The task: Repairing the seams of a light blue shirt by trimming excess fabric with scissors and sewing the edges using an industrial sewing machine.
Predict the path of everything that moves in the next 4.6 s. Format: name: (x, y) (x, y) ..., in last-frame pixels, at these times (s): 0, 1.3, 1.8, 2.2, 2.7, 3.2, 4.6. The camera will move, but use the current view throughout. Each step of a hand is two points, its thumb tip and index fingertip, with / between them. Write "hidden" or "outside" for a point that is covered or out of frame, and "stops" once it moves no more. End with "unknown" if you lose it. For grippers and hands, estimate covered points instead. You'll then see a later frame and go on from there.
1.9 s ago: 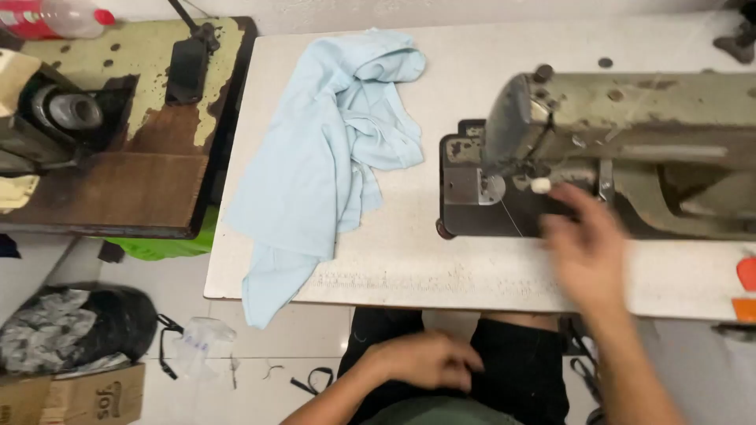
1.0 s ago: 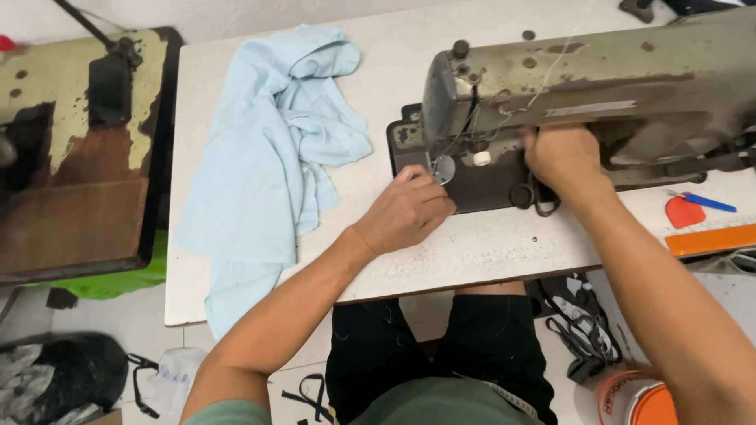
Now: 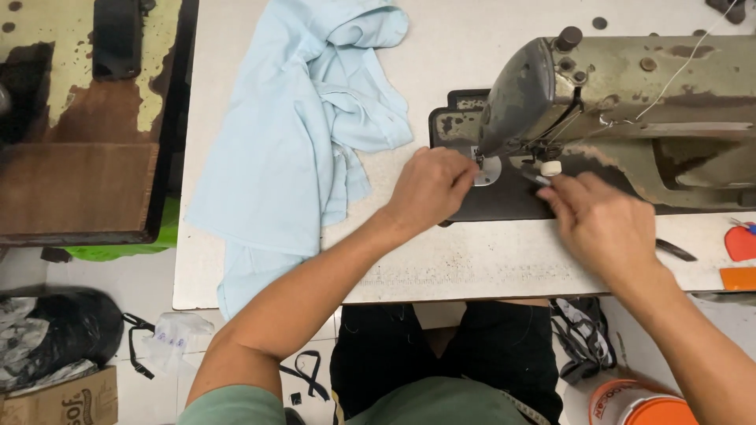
large dark metal scissors: (602, 210) (622, 189) stops
left hand: (475, 168)/(468, 183) (474, 167)/(475, 169) (473, 163)/(474, 162) (475, 160)/(482, 167) (475, 165)/(476, 160) stops
right hand: (544, 190)/(551, 180) (700, 210)/(703, 205) unknown

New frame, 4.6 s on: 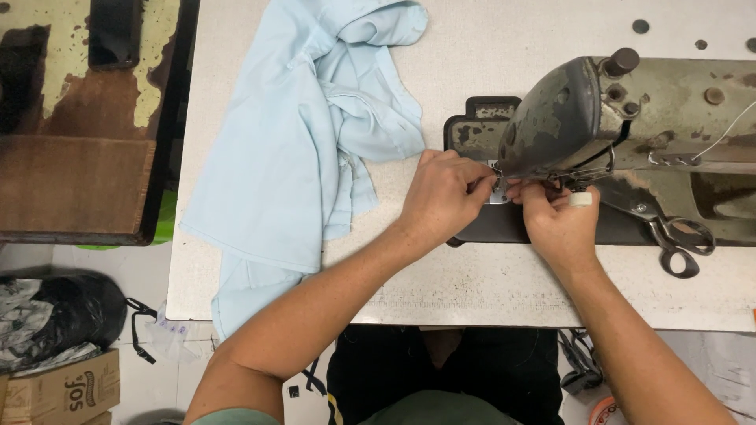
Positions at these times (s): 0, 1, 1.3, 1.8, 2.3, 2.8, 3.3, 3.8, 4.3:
right hand: (530, 181)/(511, 188) (516, 172)/(506, 188) (520, 174)/(509, 188) (509, 169)/(502, 186) (507, 165)/(500, 183) (505, 173)/(502, 187) stops

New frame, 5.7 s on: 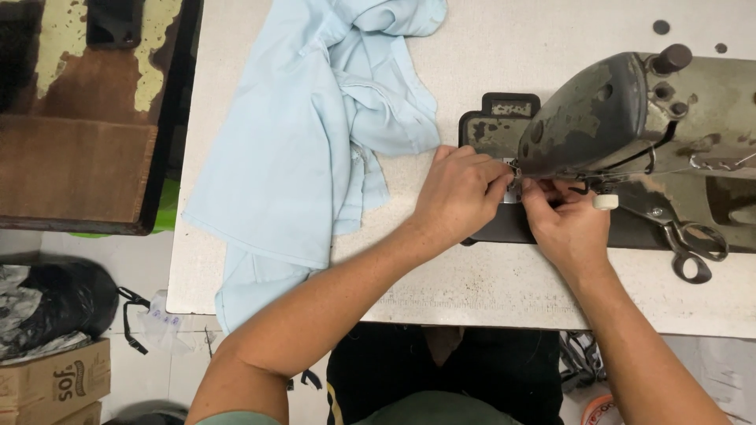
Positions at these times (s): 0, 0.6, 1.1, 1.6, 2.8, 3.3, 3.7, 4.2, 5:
large dark metal scissors: (669, 221) (669, 221) (669, 221) (669, 221) (669, 221) (696, 240) (621, 271) (625, 256) (662, 213)
white sewing thread: (515, 175) (515, 175) (516, 177) (514, 177) (521, 189) (540, 226) (540, 221) (530, 213) (512, 177)
left hand: (508, 180)/(508, 179) (507, 179)/(508, 178) (507, 180)/(508, 178) (507, 179)/(507, 177) (515, 191)/(514, 191) (525, 222)/(519, 229) (527, 224)/(525, 231) (522, 211)/(520, 217) (505, 176)/(508, 185)
right hand: (529, 178)/(525, 198) (528, 175)/(525, 198) (526, 180)/(526, 195) (528, 178)/(526, 194) (527, 192)/(529, 198) (604, 208)/(622, 180) (570, 265)/(588, 260) (557, 229)/(569, 226) (538, 168)/(543, 189)

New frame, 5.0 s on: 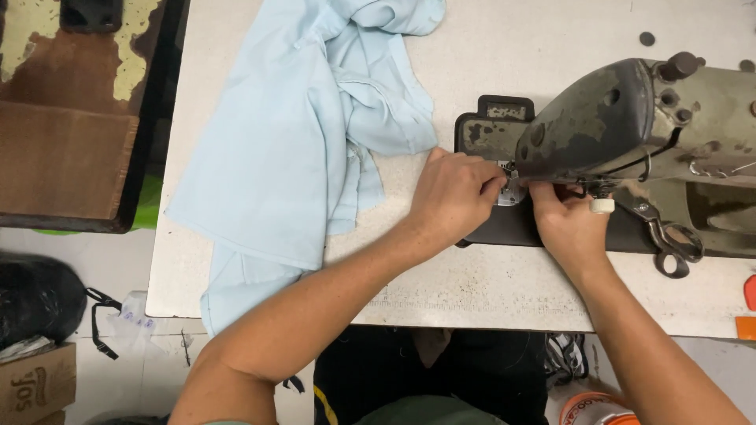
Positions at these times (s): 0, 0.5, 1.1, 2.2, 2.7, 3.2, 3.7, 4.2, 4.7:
right hand: (535, 170)/(539, 190) (533, 174)/(544, 205) (534, 173)/(522, 188) (532, 169)/(526, 197) (530, 170)/(524, 194) (528, 170)/(525, 201) (526, 171)/(523, 199) (524, 170)/(523, 197) (517, 179)/(525, 207)

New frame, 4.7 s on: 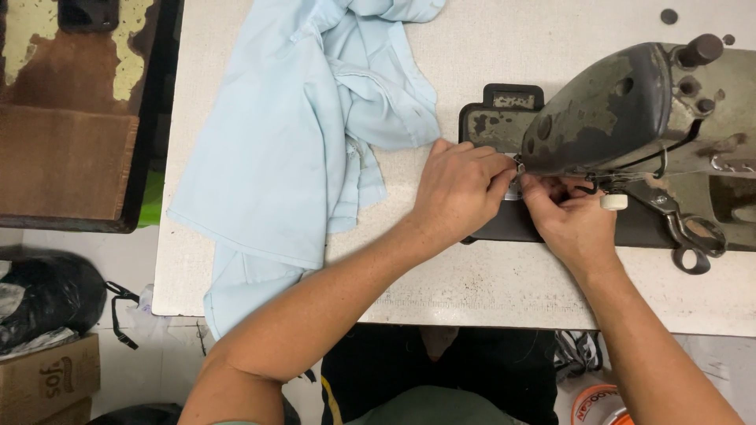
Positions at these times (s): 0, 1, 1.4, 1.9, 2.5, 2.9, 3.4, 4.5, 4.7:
left hand: (510, 173)/(512, 170) (513, 171)/(513, 169) (512, 170)/(512, 170) (512, 171)/(512, 170) (510, 175)/(513, 174) (511, 173)/(513, 178) (504, 168)/(499, 180) (508, 168)/(505, 173) (509, 169)/(505, 174)
right hand: (525, 172)/(533, 200) (523, 181)/(536, 202) (520, 177)/(532, 199) (527, 174)/(534, 201) (520, 180)/(528, 196) (525, 181)/(525, 184) (545, 171)/(552, 206) (543, 177)/(575, 221) (543, 177)/(573, 219)

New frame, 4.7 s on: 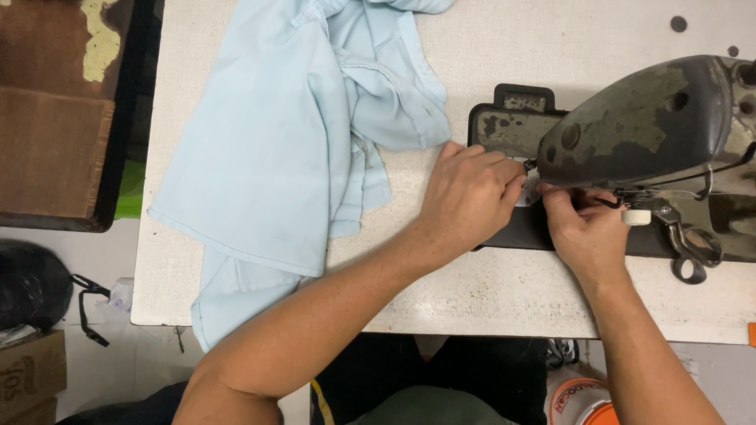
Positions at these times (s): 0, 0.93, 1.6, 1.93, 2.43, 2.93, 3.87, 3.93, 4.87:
white sewing thread: (527, 176) (529, 177) (530, 186) (525, 173) (523, 174) (524, 173) (526, 174) (527, 175) (552, 246)
left hand: (521, 175)/(516, 180) (522, 176)/(518, 183) (521, 189)/(524, 184) (515, 176)/(515, 178) (512, 172)/(503, 192) (516, 174)/(506, 188) (519, 173)/(515, 180) (520, 173)/(516, 179) (546, 233)/(536, 230)
right hand: (551, 184)/(583, 229) (542, 186)/(562, 218) (532, 186)/(535, 199) (550, 196)/(547, 204) (551, 182)/(563, 221) (550, 181)/(568, 224) (549, 185)/(571, 222) (550, 186)/(572, 222) (626, 278)/(628, 272)

